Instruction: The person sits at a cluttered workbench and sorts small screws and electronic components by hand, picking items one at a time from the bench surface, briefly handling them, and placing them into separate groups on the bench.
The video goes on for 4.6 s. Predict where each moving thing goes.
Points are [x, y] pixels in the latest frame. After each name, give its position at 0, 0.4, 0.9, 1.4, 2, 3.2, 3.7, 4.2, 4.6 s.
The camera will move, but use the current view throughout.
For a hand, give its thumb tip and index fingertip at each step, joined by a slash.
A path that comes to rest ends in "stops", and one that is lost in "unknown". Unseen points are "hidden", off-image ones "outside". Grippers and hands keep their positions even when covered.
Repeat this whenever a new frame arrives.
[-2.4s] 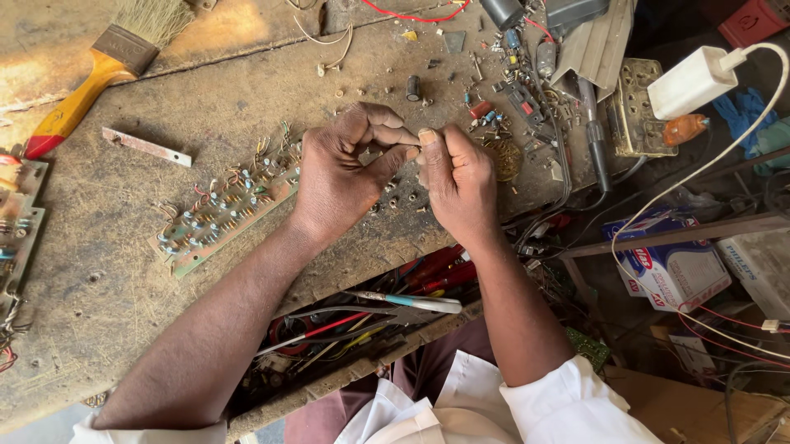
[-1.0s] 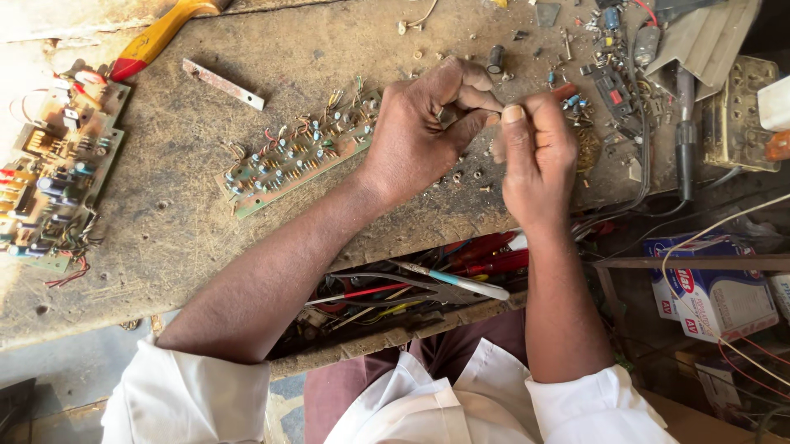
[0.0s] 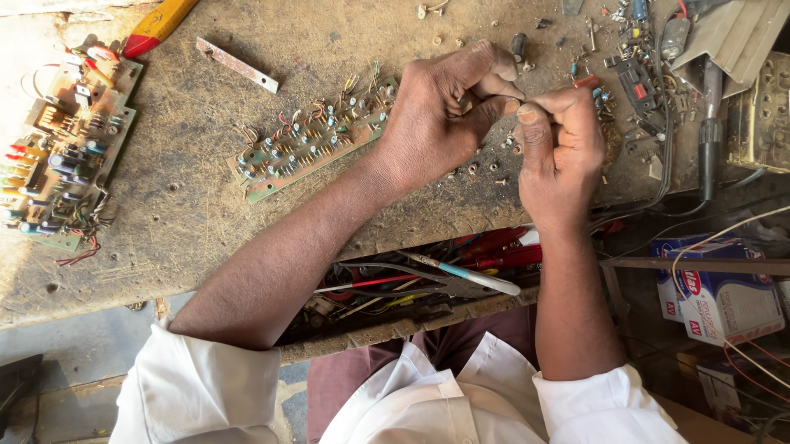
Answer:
small metal screw: [520, 104] [519, 103] [528, 111] [518, 85] [523, 105] hidden hidden hidden hidden
left hand: [507, 107]/[505, 85] [507, 107]/[515, 98] [511, 117]/[525, 110] [510, 83]/[518, 71] [508, 107]/[514, 86] [457, 54]/[468, 44] [467, 89]/[482, 85] [479, 125]/[487, 120] [479, 122]/[480, 115]
right hand: [524, 109]/[533, 116] [521, 112]/[534, 107] [532, 113]/[541, 107] [584, 108]/[612, 76] [522, 113]/[534, 102] [523, 113]/[527, 101] [598, 120]/[599, 102] [539, 162]/[544, 142] [561, 137]/[568, 133]

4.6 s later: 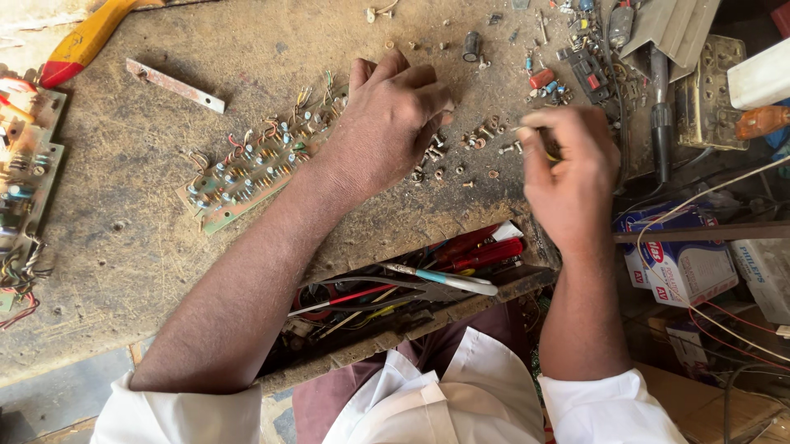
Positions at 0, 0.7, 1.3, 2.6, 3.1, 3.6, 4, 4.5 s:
small metal screw: [449, 113] [462, 104] [473, 106] [482, 117] stops
left hand: [438, 122]/[439, 115] [459, 93]/[461, 102] [456, 107]/[472, 105] [468, 124]/[476, 109] [465, 121]/[475, 105] [466, 118]/[475, 97] [461, 113]/[472, 92] [456, 117]/[475, 94]
right hand: [520, 131]/[526, 126] [467, 120]/[474, 103] [479, 115]/[485, 100] [496, 105]/[477, 136] [490, 108]/[484, 134] [486, 112]/[490, 115] [486, 114]/[494, 111] [503, 106]/[485, 130]

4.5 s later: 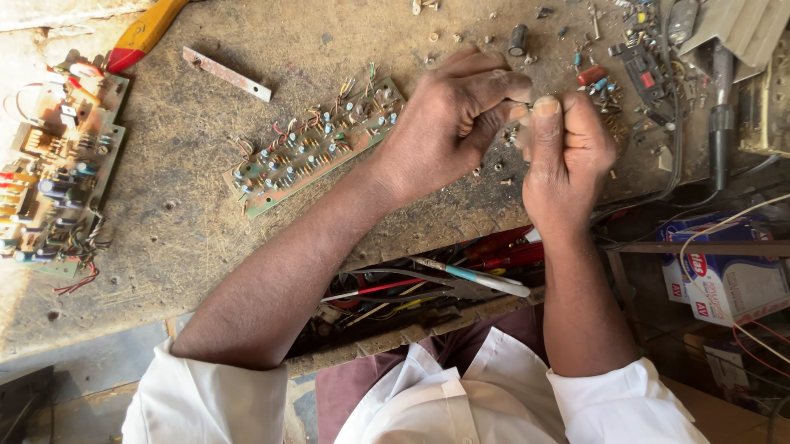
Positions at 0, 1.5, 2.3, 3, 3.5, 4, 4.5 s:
small metal screw: hidden hidden [456, 26] [513, 150] hidden hidden hidden
tiny metal nut: hidden hidden hidden [515, 155] [535, 142] [537, 120] hidden
left hand: [500, 112]/[523, 89] [446, 55]/[449, 48] [443, 29]/[439, 35] [496, 152]/[504, 149] [485, 105]/[497, 113] [423, 53]/[422, 49] [419, 59]/[422, 58]
right hand: [551, 103]/[529, 127] [583, 147]/[553, 125] [541, 128]/[551, 106] [521, 156]/[531, 147] [544, 144]/[552, 134] [548, 127]/[548, 116] [527, 127]/[530, 110]

